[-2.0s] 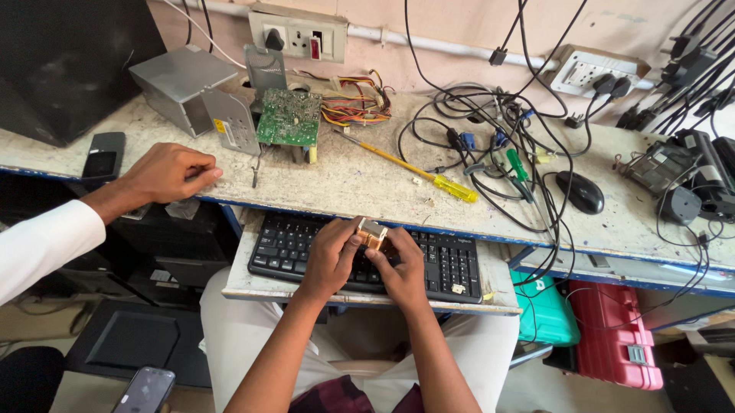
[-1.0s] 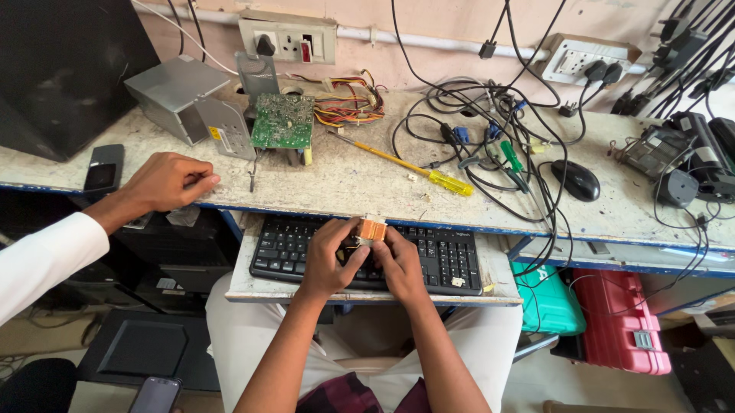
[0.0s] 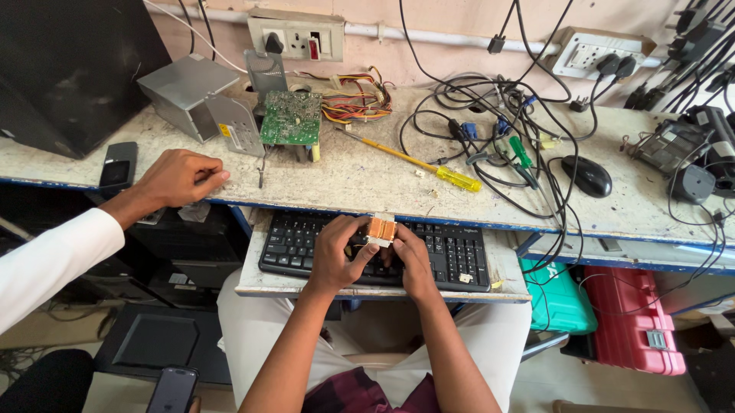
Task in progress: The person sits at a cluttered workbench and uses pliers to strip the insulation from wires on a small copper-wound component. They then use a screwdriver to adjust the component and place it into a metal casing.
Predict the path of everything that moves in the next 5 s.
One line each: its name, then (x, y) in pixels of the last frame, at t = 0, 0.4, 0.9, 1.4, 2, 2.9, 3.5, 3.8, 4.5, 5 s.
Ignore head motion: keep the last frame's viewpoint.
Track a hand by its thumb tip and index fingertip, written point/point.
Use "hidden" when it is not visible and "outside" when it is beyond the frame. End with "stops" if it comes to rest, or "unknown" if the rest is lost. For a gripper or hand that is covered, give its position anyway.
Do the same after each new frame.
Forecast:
small copper-wound transformer: (381, 229) (382, 230) (377, 228) (376, 227) (379, 226) (375, 213) (376, 212) (375, 214) (371, 227) (370, 226)
left hand: (381, 246)/(370, 221) (381, 244)/(368, 220) (382, 244)/(363, 233) (385, 241)/(360, 235) (375, 237)/(366, 232) (369, 220)/(358, 201) (367, 220)/(362, 207) (367, 223)/(364, 211) (356, 218)/(369, 217) (353, 215)/(361, 202)
right hand: (397, 242)/(379, 235) (395, 245)/(380, 235) (393, 235)/(379, 249) (394, 234)/(380, 255) (396, 232)/(381, 250) (382, 237)/(380, 226) (376, 241)/(379, 226) (375, 246)/(379, 231) (378, 240)/(381, 216) (378, 245)/(382, 214)

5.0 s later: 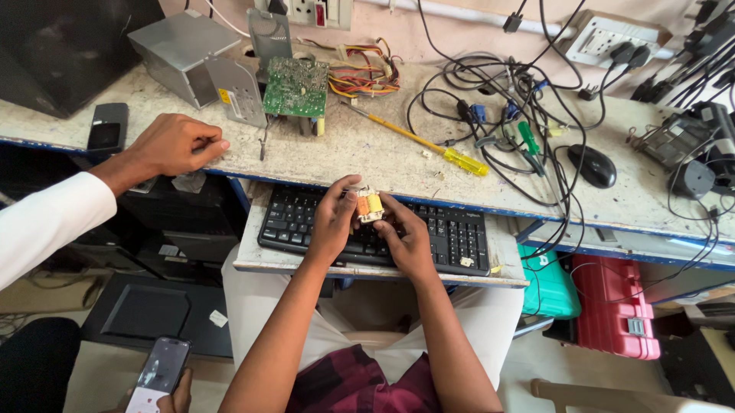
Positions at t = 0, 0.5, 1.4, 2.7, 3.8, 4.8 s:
left hand: (353, 194)/(361, 180) (354, 194)/(358, 176) (370, 207)/(371, 186) (383, 223)/(375, 193) (379, 217)/(372, 194) (371, 212)/(371, 195)
right hand: (376, 225)/(382, 195) (376, 223)/(381, 195) (388, 215)/(386, 195) (393, 211)/(387, 195) (391, 216)/(389, 195) (380, 221)/(386, 201)

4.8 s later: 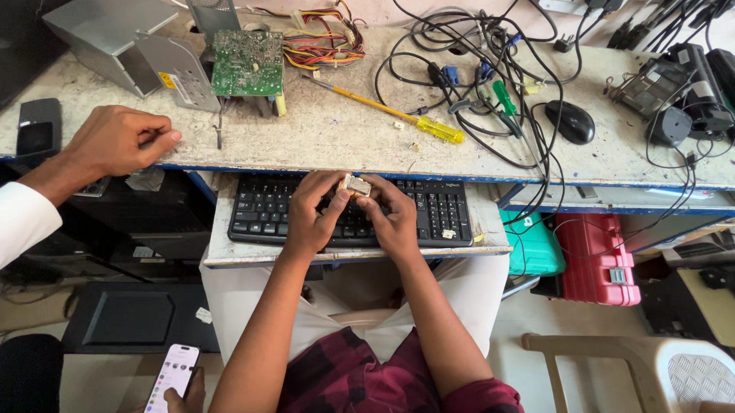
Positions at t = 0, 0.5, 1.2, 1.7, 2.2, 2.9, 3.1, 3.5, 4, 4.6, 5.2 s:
small copper-wound transformer: (355, 187) (351, 184) (334, 182) (326, 184) (340, 189) (322, 202) (323, 209) (327, 204) (328, 200) (327, 207) (325, 206)
pliers with dark teal handles: (483, 110) (483, 110) (483, 105) (462, 116) (450, 153) (347, 204) (344, 203) (348, 197) (352, 199) (358, 198) (351, 202)
left hand: (348, 191)/(347, 173) (348, 192)/(339, 173) (334, 192)/(326, 178) (330, 185)/(320, 182) (326, 186)/(350, 173) (299, 186)/(335, 184) (303, 188)/(338, 189) (344, 196)/(345, 190) (343, 189)/(346, 188) (301, 195)/(345, 193) (305, 193)/(344, 199)
right hand: (360, 199)/(364, 178) (361, 195)/(362, 173) (443, 111)/(490, 102) (492, 102)/(497, 110) (504, 176)/(447, 153) (350, 228)/(338, 199) (354, 215)/(334, 195) (359, 205)/(339, 183) (362, 221)/(356, 155) (381, 221)/(367, 165) (378, 223)/(356, 177)

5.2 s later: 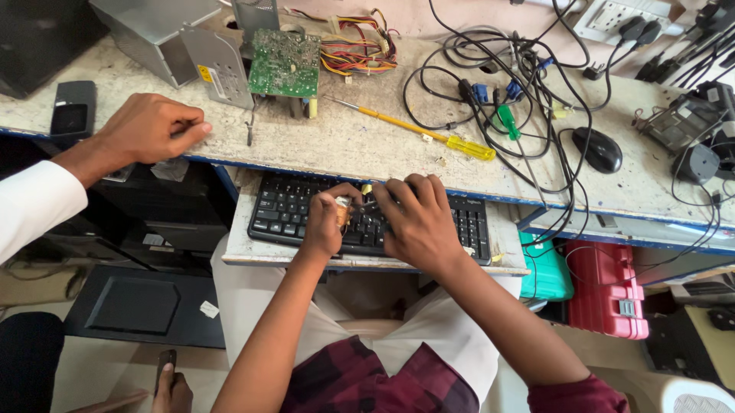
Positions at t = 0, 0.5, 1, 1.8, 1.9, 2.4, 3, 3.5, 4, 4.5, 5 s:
pliers with dark teal handles: (372, 210) (369, 205) (370, 206) (368, 206) (367, 206) (366, 202) (370, 205) (362, 207) (390, 187) (364, 214) (365, 211)
left hand: (324, 196)/(359, 205) (311, 192)/(356, 205) (306, 190)/(354, 203) (310, 189)/(353, 201) (312, 191)/(353, 202) (308, 193)/(353, 200) (325, 200)/(361, 203) (319, 197)/(357, 208) (292, 191)/(348, 207) (296, 189)/(347, 196) (330, 200)/(349, 201)
right hand: (393, 233)/(377, 185) (395, 220)/(379, 188) (392, 230)/(378, 181) (391, 222)/(373, 182) (390, 219)/(375, 188) (389, 219)/(371, 175) (397, 223)/(369, 178) (389, 216)/(369, 188) (386, 203)/(366, 172) (376, 232)/(367, 180) (378, 229)/(369, 177)

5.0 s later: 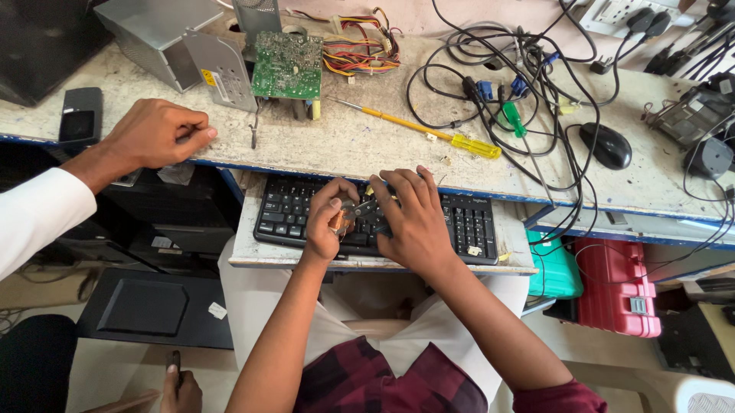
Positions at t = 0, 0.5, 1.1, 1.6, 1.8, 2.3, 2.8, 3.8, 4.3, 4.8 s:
left hand: (335, 201)/(354, 201) (339, 199)/(352, 202) (344, 198)/(355, 203) (346, 198)/(358, 204) (344, 199)/(360, 201) (347, 198)/(361, 205) (349, 198)/(362, 204) (350, 199)/(364, 205) (332, 185)/(364, 201) (329, 188)/(359, 199)
right hand: (384, 229)/(374, 177) (387, 220)/(372, 192) (387, 220)/(371, 190) (395, 216)/(371, 185) (393, 216)/(363, 188) (392, 226)/(359, 191) (393, 227)/(361, 190) (393, 225)/(361, 189) (392, 225)/(360, 189) (396, 225)/(371, 189)

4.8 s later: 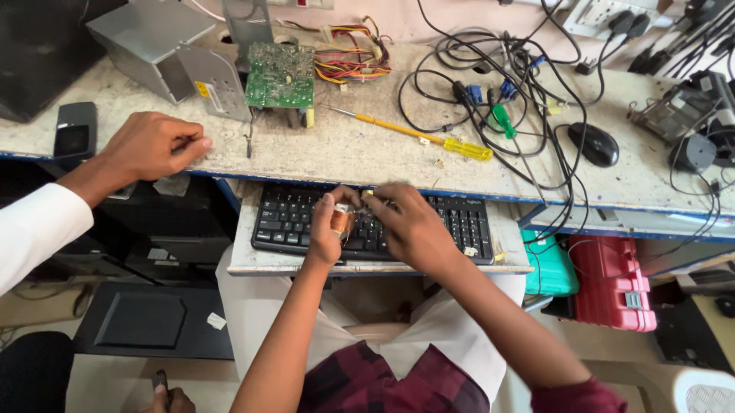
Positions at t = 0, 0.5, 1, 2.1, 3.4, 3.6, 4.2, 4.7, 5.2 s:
pliers with dark teal handles: (373, 208) (416, 161) (402, 175) (402, 185) (366, 188) (359, 184) (376, 202) stops
left hand: (325, 194)/(355, 205) (322, 210)/(343, 199) (320, 215)/(343, 199) (314, 195)/(343, 194) (349, 196)/(355, 202) (347, 197)/(354, 203) (310, 192)/(359, 210) stops
right hand: (392, 229)/(366, 194) (413, 186)/(408, 162) (422, 182)/(399, 176) (416, 222)/(395, 179) (377, 218)/(389, 137) (384, 201)/(371, 126) (405, 216)/(392, 141) (415, 215)/(396, 149) (410, 213)/(388, 151)

